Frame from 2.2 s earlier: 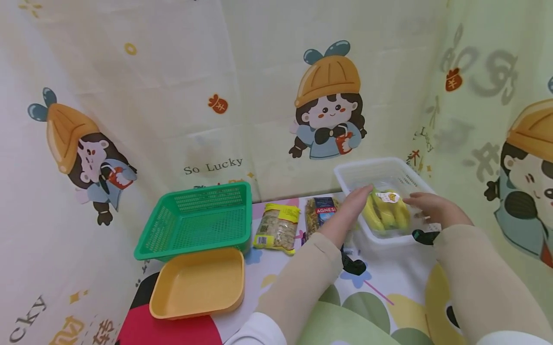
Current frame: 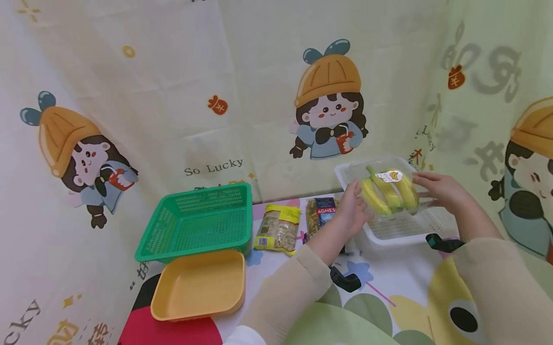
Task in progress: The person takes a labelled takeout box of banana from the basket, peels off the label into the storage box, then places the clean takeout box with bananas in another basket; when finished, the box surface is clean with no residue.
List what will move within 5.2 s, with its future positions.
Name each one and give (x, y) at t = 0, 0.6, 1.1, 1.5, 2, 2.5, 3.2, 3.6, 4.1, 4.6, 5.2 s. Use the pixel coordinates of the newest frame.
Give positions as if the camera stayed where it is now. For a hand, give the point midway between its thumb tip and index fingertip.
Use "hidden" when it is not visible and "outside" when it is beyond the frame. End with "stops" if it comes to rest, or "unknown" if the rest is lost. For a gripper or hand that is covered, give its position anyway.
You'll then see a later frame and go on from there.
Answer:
clear plastic box of bananas: (390, 193) (374, 192) (355, 203) (340, 214) (323, 223) (320, 227) (308, 224) (304, 227) (304, 236) (305, 257) (304, 271)
white banana label sticker: (391, 176) (377, 175) (356, 187) (340, 197) (324, 208) (320, 210) (305, 210) (301, 214) (301, 225) (301, 245) (299, 260)
left hand: (362, 184) (346, 191) (297, 194) (284, 187) (286, 190) (286, 197) (268, 209) (259, 221) (258, 229) (260, 244) (262, 256)
right hand: (417, 175) (403, 175) (381, 182) (362, 189) (344, 197) (339, 200) (350, 201) (344, 208) (342, 213) (340, 234) (335, 243)

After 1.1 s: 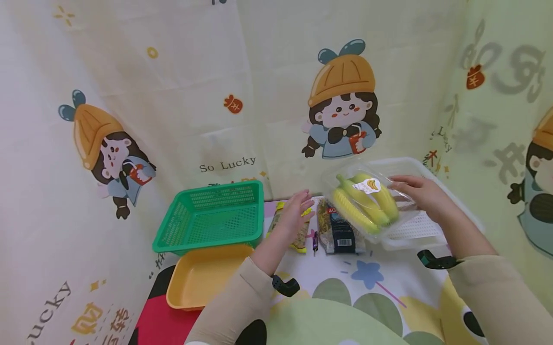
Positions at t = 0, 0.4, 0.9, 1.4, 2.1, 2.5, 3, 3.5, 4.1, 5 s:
clear plastic box of bananas: (366, 202) (351, 212) (334, 221) (330, 224) (318, 222) (314, 224) (314, 233) (315, 254) (314, 268) (315, 274)
white banana label sticker: (368, 186) (352, 196) (335, 206) (331, 208) (316, 207) (312, 211) (311, 222) (312, 241) (309, 257) (313, 262)
left hand: (308, 192) (296, 185) (298, 188) (297, 195) (279, 206) (270, 217) (269, 225) (271, 240) (273, 252) (275, 252)
right hand: (394, 182) (374, 188) (356, 196) (351, 199) (362, 201) (356, 207) (353, 212) (351, 233) (345, 242) (343, 242)

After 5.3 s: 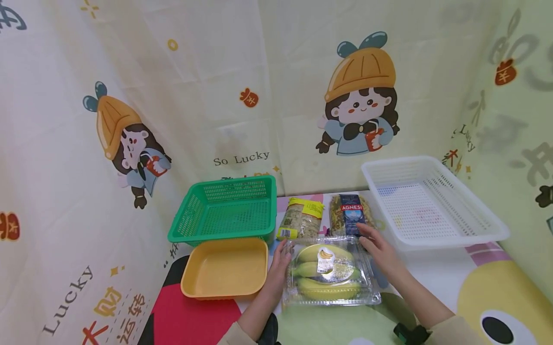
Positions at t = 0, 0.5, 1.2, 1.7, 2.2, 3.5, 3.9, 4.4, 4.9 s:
white banana label sticker: (326, 260) (326, 260) (326, 260) (323, 258) (323, 256) (326, 253) (328, 252) (330, 245) (331, 246)
right hand: (360, 232) (338, 245) (326, 270) (329, 274) (328, 267) (334, 260) (334, 252) (333, 245) (332, 246)

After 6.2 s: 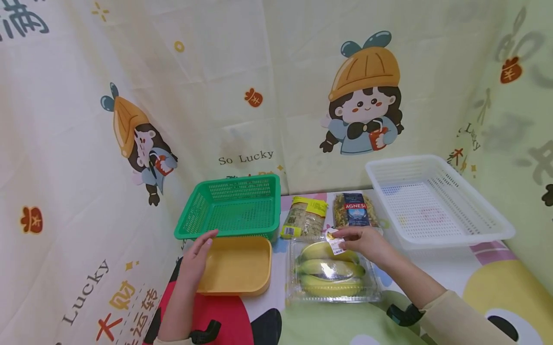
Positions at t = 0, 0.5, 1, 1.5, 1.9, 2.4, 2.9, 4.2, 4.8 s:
white banana label sticker: (335, 242) (334, 243) (329, 234) (306, 225) (280, 225) (243, 242) (224, 259) (220, 263) (220, 267)
left hand: (212, 237) (184, 251) (194, 250) stops
right hand: (336, 242) (335, 241) (329, 236) (307, 227) (281, 227) (243, 245) (223, 262) (219, 264) (218, 268)

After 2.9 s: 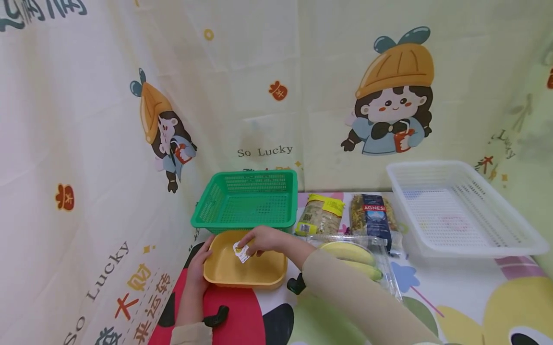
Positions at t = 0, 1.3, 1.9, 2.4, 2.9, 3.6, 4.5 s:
left hand: (210, 244) (210, 244) (210, 244) (211, 243) (211, 244) (210, 242) (257, 236)
right hand: (240, 255) (235, 257) (234, 260) (238, 263) (246, 261) (239, 259) (319, 225)

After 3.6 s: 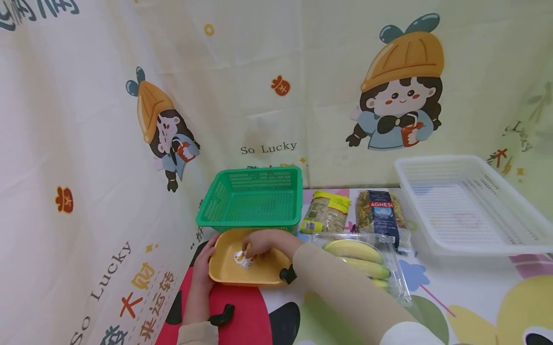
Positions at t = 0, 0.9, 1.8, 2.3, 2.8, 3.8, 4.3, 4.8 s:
clear plastic box of bananas: (358, 265) (358, 265) (358, 265) (358, 265) (356, 269) (357, 267) (347, 248) (327, 228)
left hand: (214, 242) (261, 235) (314, 244) (310, 246) (309, 246) (310, 244) (297, 225) (278, 209)
right hand: (244, 258) (324, 224) (385, 232) (393, 239) (392, 242) (392, 239) (385, 219) (369, 204)

